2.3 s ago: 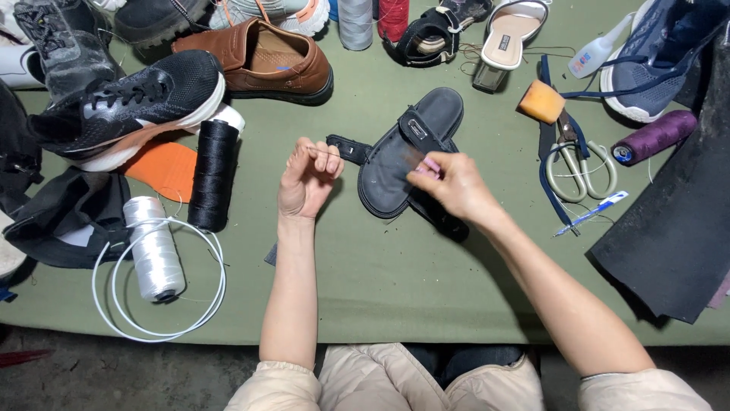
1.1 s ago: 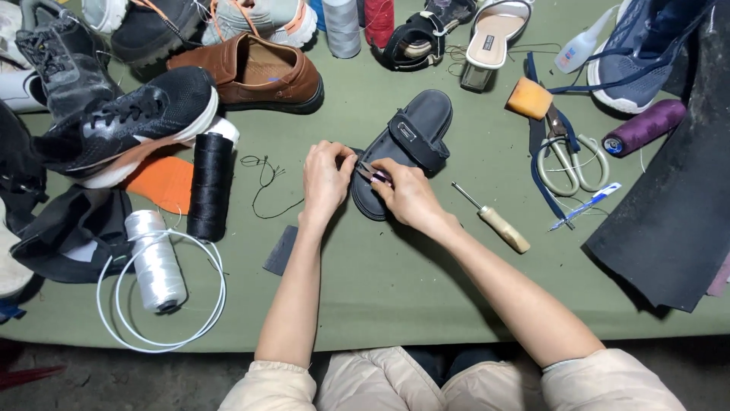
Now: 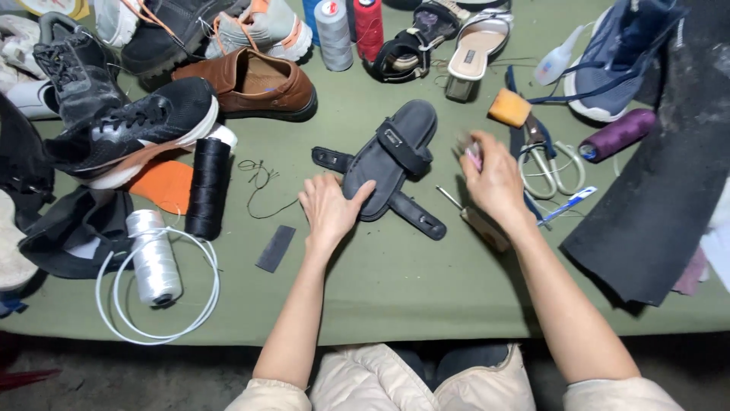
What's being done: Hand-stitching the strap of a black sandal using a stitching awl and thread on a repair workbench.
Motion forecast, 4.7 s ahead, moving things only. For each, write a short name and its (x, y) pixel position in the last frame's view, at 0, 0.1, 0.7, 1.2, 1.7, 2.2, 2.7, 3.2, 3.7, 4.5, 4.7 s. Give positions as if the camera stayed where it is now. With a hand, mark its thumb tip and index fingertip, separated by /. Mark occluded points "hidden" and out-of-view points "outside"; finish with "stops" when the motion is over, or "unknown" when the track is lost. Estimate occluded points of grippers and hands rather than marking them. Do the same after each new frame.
black sandal: (390, 158) (393, 155) (403, 171) (389, 192) (399, 180) (376, 151) (366, 161) (380, 176) stops
pink thread snips: (471, 153) (472, 158) (478, 187) stops
large pale-handled scissors: (544, 156) (544, 156) (544, 156) (544, 156) (544, 156) (544, 156) (534, 158) (545, 157) (568, 151) (560, 166) (560, 166)
orange wax block: (510, 107) (510, 107) (510, 107) (510, 107) (510, 107) (510, 107) (510, 107) (510, 107) (510, 107) (512, 99) (510, 91)
left hand: (371, 182)/(339, 186) (376, 185)/(343, 184) (388, 197)/(360, 176) (357, 193)/(349, 177) (369, 228)/(380, 217) (329, 175)/(327, 180) (335, 164)/(316, 148) (339, 160)/(332, 153) stops
right hand: (464, 160)/(473, 134) (460, 178)/(471, 147) (432, 196)/(443, 156) (407, 228)/(407, 234) (460, 177)/(388, 187) (420, 196)/(394, 187) (541, 174)/(550, 164) (540, 158)/(557, 163) (565, 170)/(584, 162) (508, 117)/(527, 101) (500, 108)/(522, 101)

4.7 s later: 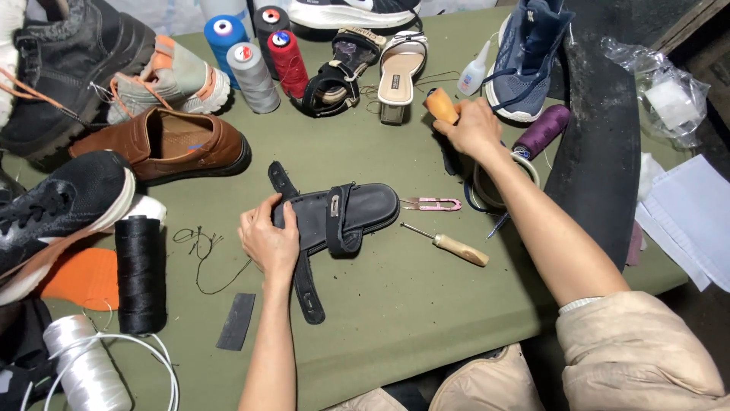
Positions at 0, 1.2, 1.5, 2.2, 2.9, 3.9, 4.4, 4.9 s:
black sandal: (335, 216) (343, 220) (312, 175) (305, 161) stops
orange wax block: (441, 106) (375, 152) stops
loose length of black thread: (202, 251) (202, 251) (202, 251) (202, 251) (202, 251) (202, 251) (237, 258) hidden
curved black leather strip: (451, 158) (448, 129) (450, 147) stops
left hand: (286, 206)/(280, 200) (328, 259)/(300, 199) (312, 225)/(269, 174) (342, 251)/(333, 224) (275, 266)/(274, 250) (226, 320)/(201, 290) (221, 260)/(221, 259) outside
right hand: (436, 126)/(454, 115) (457, 146)/(467, 126) (438, 199)/(448, 184) (394, 239)/(390, 203) (333, 300)/(331, 259) (314, 352)/(298, 348) (352, 306)/(338, 307) (358, 309)/(347, 306)

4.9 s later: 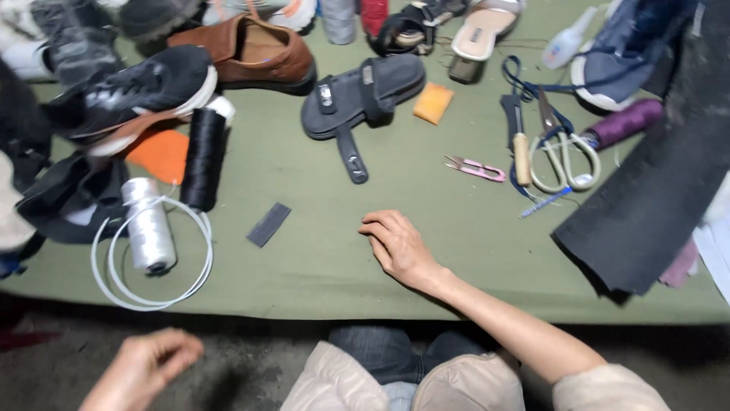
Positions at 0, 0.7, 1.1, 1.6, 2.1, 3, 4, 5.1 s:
pink thread snips: (477, 169) (477, 169) (487, 175) (468, 119) (453, 136) stops
wooden-handled stitching awl: (521, 150) (521, 150) (521, 150) (563, 115) (555, 148) stops
large pale-handled scissors: (558, 147) (558, 147) (558, 147) (547, 149) (555, 144) (574, 152) stops
curved black leather strip: (510, 113) (510, 113) (510, 113) (510, 113) (510, 113) (514, 91) (497, 101) (497, 101)
left hand: (196, 350)/(201, 348) (432, 183)/(442, 162) (478, 188)/(484, 171) (466, 134)/(468, 113) (524, 184)/(516, 176) (494, 117)/(498, 116) (449, 193)/(463, 181) (249, 268)/(255, 259)
right hand: (371, 235)/(362, 230) (393, 273)/(386, 266) (510, 188)/(541, 164) (567, 149)/(580, 137) (530, 186)/(560, 151) (531, 181)/(532, 180) (467, 173)/(495, 149) (346, 296)/(357, 251)

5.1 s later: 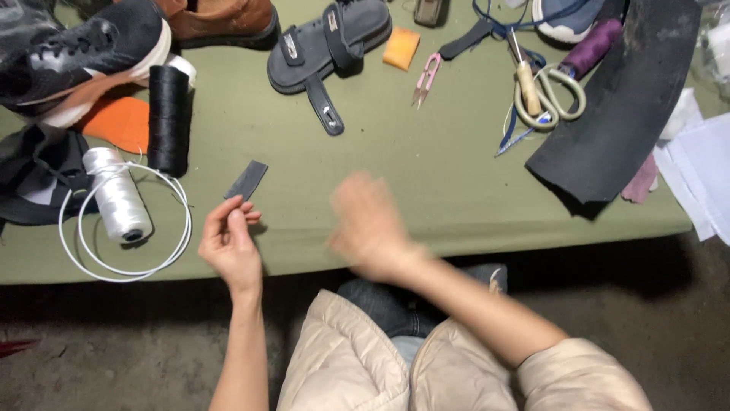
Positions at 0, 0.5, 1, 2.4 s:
left hand: (232, 209)/(237, 199) (306, 184)/(307, 163) (291, 129)/(304, 99) (325, 137)/(334, 128)
right hand: (334, 234)/(340, 190) (350, 150)/(365, 110) (362, 170)/(365, 135) (345, 195)/(334, 184)

